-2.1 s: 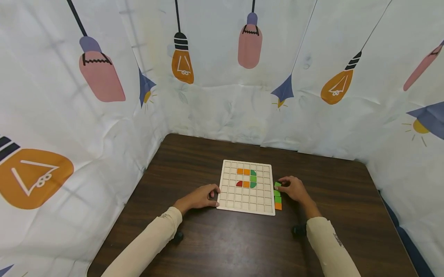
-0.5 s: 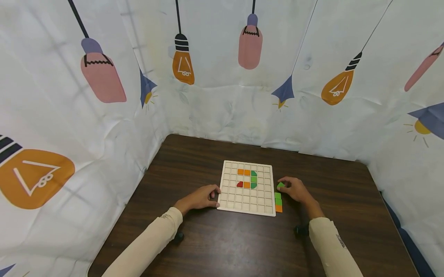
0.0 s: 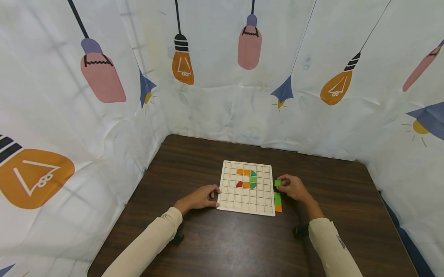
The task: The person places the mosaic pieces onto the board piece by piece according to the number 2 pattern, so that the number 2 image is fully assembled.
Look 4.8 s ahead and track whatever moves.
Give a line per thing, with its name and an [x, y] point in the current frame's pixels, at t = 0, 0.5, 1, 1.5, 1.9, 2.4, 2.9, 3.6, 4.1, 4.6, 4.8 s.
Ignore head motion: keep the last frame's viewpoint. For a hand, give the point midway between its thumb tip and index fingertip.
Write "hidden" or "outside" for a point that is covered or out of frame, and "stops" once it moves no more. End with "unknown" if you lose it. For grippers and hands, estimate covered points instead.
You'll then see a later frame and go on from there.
light green square tile: [277, 183] [267, 182] [249, 188] [240, 190] stops
right hand: [272, 185] [263, 186] [244, 191] [234, 193] [233, 194] [233, 193] [234, 193] [241, 189] [266, 189] [272, 194] [272, 193]

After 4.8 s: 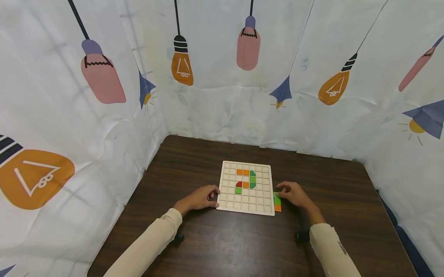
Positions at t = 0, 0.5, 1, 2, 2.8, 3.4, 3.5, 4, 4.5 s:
light green square tile: [276, 195] [276, 190] [276, 189] [277, 189] [271, 188] [244, 194] [242, 194] [238, 197] [238, 197]
right hand: [272, 192] [272, 190] [270, 191] [271, 192] [263, 191] [235, 197] [233, 198] [229, 200] [235, 197]

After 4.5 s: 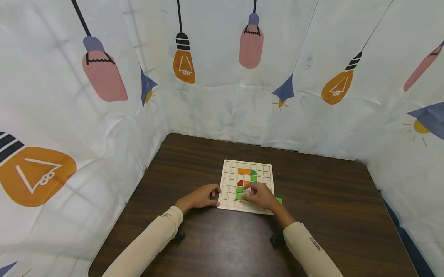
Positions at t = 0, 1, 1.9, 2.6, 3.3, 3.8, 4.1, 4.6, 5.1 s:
right hand: [236, 196] [275, 200] [274, 198] stops

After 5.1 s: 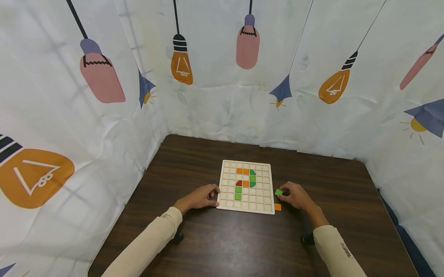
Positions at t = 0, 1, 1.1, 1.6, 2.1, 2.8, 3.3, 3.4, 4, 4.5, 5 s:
light green square tile: [279, 192] [254, 194] [251, 196] [245, 197] stops
orange square tile: [277, 207] [277, 207] hidden hidden hidden [278, 207] [277, 205] [277, 206] [279, 203] [280, 198] [268, 196]
right hand: [273, 195] [246, 198] [244, 200] [238, 201] [242, 200] [270, 207] [272, 209] [272, 209] [274, 206] [275, 202] [264, 199]

